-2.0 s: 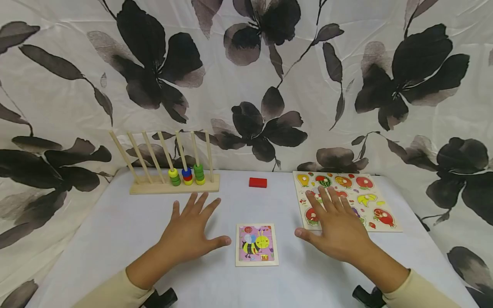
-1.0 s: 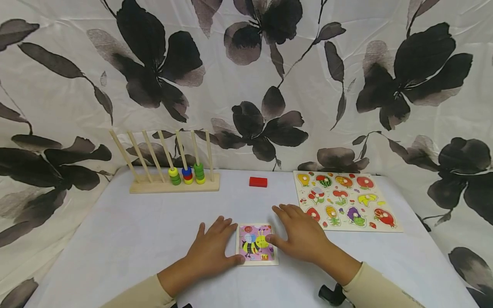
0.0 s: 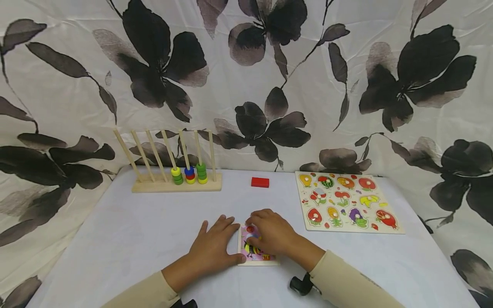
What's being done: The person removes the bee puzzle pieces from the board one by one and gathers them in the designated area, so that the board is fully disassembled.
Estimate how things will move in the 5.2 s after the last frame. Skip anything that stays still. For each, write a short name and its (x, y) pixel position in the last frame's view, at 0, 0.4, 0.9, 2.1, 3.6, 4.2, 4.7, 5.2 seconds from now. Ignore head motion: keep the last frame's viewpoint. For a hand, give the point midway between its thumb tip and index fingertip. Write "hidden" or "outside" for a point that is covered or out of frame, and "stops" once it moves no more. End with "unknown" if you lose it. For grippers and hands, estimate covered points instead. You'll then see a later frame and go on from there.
pink corner puzzle piece with red patch: (246, 231) (246, 231) (246, 231) (248, 230) (250, 229) (258, 223) (279, 225) (297, 227)
left hand: (235, 239) (235, 245) (243, 274) (243, 276) unknown
right hand: (240, 232) (240, 233) (240, 232) (240, 228) (242, 228) (255, 219) (277, 220) (293, 221)

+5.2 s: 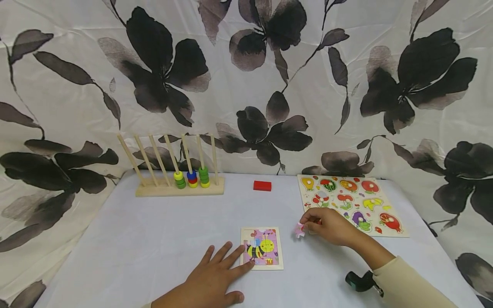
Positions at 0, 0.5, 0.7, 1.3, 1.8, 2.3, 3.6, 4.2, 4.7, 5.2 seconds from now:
bee puzzle board: (262, 248) (261, 240) (261, 239) (261, 237) stops
pink corner puzzle piece with red patch: (300, 230) (312, 237) (318, 245) (326, 255) (323, 254) (324, 254) (324, 255) (324, 255) hidden hidden
right hand: (296, 224) (308, 230) (312, 236) (317, 246) (315, 246) (316, 247) (309, 236) (282, 220) (260, 218) (253, 219)

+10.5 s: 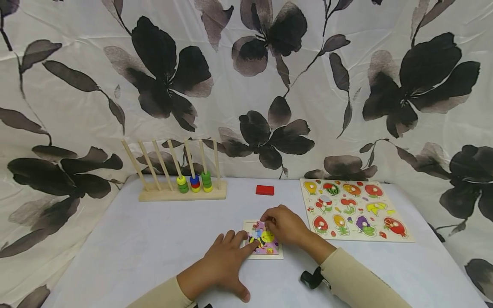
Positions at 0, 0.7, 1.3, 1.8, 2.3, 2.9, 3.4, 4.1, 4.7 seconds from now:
pink edge puzzle piece with red tab: (261, 225) (275, 220) (299, 226) (320, 236) (338, 248) (346, 259) stops
right hand: (257, 222) (271, 215) (297, 222) (316, 231) (333, 243) (340, 253) (339, 253) (338, 256) (325, 242)

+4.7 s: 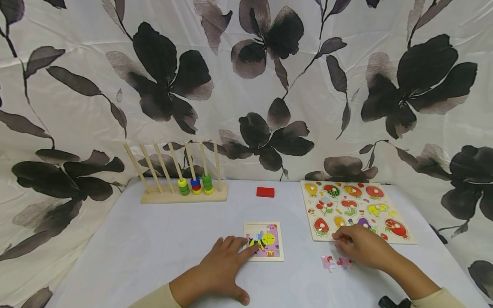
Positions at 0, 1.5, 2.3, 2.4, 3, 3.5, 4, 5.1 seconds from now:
pink puzzle piece with yellow tab: (272, 228) (272, 228) (272, 229) (272, 229) (272, 229) (272, 230) (272, 226) (295, 226)
right hand: (326, 243) (267, 229) (261, 232) (262, 232) (262, 231) (260, 229) (262, 227) (289, 223)

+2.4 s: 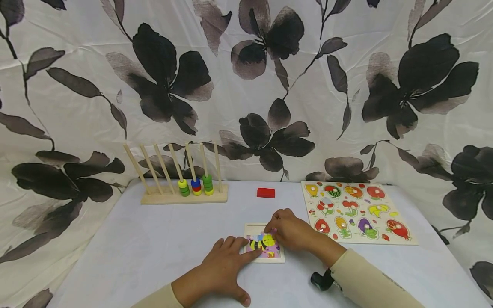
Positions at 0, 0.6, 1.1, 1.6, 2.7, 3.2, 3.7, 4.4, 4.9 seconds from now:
pink puzzle piece with yellow tab: (272, 230) (272, 230) (273, 231) (272, 227) (296, 227) (317, 234) (338, 238) (361, 257) (365, 265)
right hand: (262, 233) (262, 232) (260, 230) (263, 228) (290, 223) (309, 228) (330, 234) (353, 250) (356, 256)

